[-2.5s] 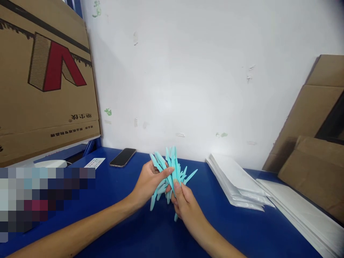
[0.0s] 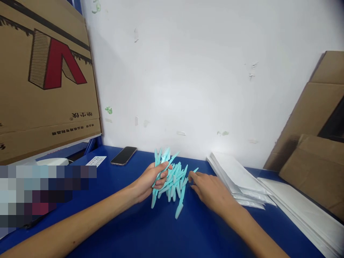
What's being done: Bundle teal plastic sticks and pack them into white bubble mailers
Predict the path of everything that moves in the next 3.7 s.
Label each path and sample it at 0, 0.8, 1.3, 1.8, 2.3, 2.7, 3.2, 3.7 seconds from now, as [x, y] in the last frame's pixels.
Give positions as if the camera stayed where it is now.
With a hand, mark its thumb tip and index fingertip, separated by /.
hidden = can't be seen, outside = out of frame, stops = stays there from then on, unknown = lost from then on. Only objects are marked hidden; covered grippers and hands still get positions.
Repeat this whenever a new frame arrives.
bundle of teal plastic sticks: [161, 171] [161, 171] [161, 173] [161, 174] [162, 172] [164, 172] [166, 173] [170, 181]
teal plastic stick: [192, 174] [193, 182] [188, 197] [184, 205] [190, 168] [180, 174] [179, 174] hidden
teal plastic stick: [182, 199] [182, 199] [182, 199] [196, 215] [195, 189] [179, 187] [176, 188] hidden
left hand: [170, 161]/[171, 169] [170, 162]/[172, 171] [171, 164]/[173, 172] [172, 164]/[172, 173] [173, 163]/[176, 173] [174, 164]/[170, 183] [175, 166]/[173, 183] [182, 182]/[177, 182]
right hand: [196, 184]/[191, 183] [202, 189]/[189, 187] [193, 199]/[183, 192] [191, 215]/[192, 210] [187, 173]/[191, 179] [180, 172]/[176, 170] [178, 176]/[174, 170] [175, 188]/[177, 192]

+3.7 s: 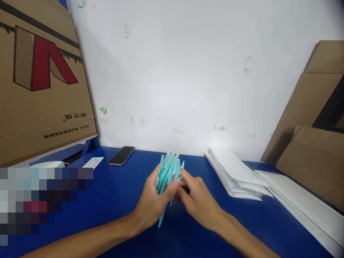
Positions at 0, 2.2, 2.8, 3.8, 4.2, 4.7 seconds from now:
bundle of teal plastic sticks: [167, 179] [168, 191] [172, 192] [177, 189] [177, 183] [177, 183]
left hand: [179, 179]/[175, 179] [186, 194]/[179, 206] [190, 201]/[185, 204] [192, 207]/[181, 210] [183, 180]/[185, 192] [182, 178]/[183, 206]
right hand: [173, 185]/[174, 189] [175, 196]/[165, 177] [165, 204]/[166, 173] [172, 182]/[175, 166] [181, 167]/[180, 171] [183, 167]/[180, 185]

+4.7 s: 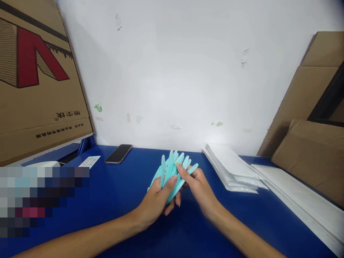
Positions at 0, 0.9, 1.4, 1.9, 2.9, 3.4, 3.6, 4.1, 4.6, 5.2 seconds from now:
bundle of teal plastic sticks: [174, 179] [175, 180] [174, 181] [178, 192] [175, 189] [176, 190] [172, 179] [159, 164] [159, 164] [159, 172]
white bubble mailer: [298, 195] [298, 195] [298, 195] [298, 195] [298, 195] [247, 192] [231, 192] [200, 190] [206, 196] [196, 203]
left hand: [178, 174]/[180, 201] [178, 177]/[179, 202] [176, 176]/[179, 188] [193, 209]/[177, 209] [192, 203]/[174, 208] [189, 208]/[176, 205] [182, 191]/[173, 191] [150, 164]/[151, 166] [149, 158]/[150, 159] [154, 166]/[157, 167]
right hand: [179, 163]/[177, 181] [177, 167]/[180, 177] [177, 167]/[177, 177] [190, 158]/[185, 152] unknown

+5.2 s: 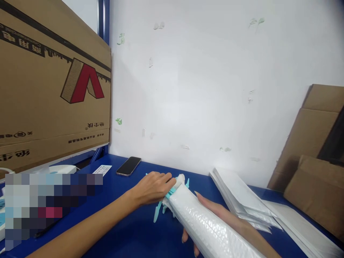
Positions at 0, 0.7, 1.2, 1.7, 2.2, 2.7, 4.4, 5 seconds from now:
bundle of teal plastic sticks: [171, 191] [179, 189] [196, 152] hidden hidden hidden hidden hidden
white bubble mailer: [210, 229] [214, 241] [221, 215] [219, 202] [190, 219] [191, 227] [196, 220] [276, 180]
left hand: [167, 184]/[169, 185] [177, 195]/[194, 196] [172, 185]/[182, 167] [182, 205]/[192, 182] [185, 187]/[184, 181] [184, 185]/[183, 177] [199, 211]/[206, 220] [279, 183]/[272, 181]
right hand: [195, 191]/[182, 232] [190, 229]/[181, 213] [208, 180]/[199, 173] [219, 173]/[211, 166] [199, 182]/[193, 174] [201, 182]/[196, 178] [227, 173]/[222, 175] [234, 143]/[231, 145]

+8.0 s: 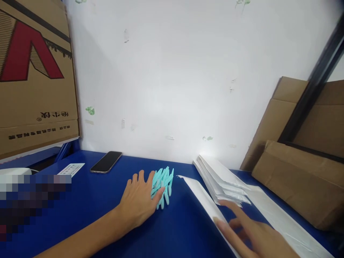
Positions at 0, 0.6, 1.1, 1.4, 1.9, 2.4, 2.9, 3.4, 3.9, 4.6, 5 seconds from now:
white bubble mailer: [212, 215] [210, 227] [205, 225] stops
bundle of teal plastic sticks: [167, 186] [167, 186] [164, 193] [167, 195] [172, 193] [173, 164] [170, 174] [170, 177] [173, 177] [168, 177] [167, 180]
left hand: [162, 186]/[153, 172] [147, 172]/[139, 184] [151, 182]/[145, 189] [151, 182]/[145, 189] [151, 182]/[145, 190] [176, 197]/[170, 171] [171, 197]/[162, 174] [163, 187]/[169, 177] [160, 176]/[175, 194] [166, 189]/[170, 206] [162, 182]/[161, 200]
right hand: [221, 220]/[217, 205] [177, 176]/[185, 189] [161, 187]/[167, 193] [160, 188]/[166, 194] [168, 187]/[169, 180] [168, 162]/[167, 158] [169, 165]/[166, 171] [172, 169]/[166, 170] [173, 165]/[169, 169] [160, 173]/[161, 176] [156, 176]/[156, 191]

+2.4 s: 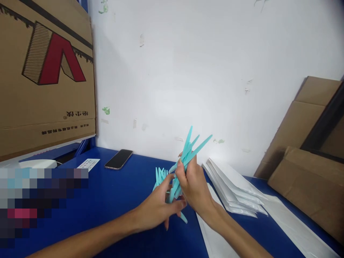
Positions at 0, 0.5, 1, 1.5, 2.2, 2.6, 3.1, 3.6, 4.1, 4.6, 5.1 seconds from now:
bundle of teal plastic sticks: [184, 165] [181, 175] [181, 177] [185, 178] [180, 177] [178, 180] [189, 176] [169, 196] [171, 194] [174, 193] [175, 188]
left hand: [188, 197]/[180, 172] [181, 198]/[172, 174] [174, 187]/[179, 178] [171, 176]/[185, 195] [176, 189]/[180, 206] [172, 182]/[171, 199] [170, 169]/[184, 187] [181, 204]/[171, 202] [183, 200]/[172, 203] [183, 193]/[175, 201] [180, 189]/[184, 197]
right hand: [179, 162]/[178, 159] [180, 166]/[176, 171] [182, 169]/[177, 170] [185, 166]/[181, 170] [172, 173]/[172, 176] [168, 176]/[167, 190] [178, 177]/[177, 184] [175, 184]/[173, 192] [181, 191]/[181, 186] [177, 195]/[169, 170] [199, 160]/[186, 154]

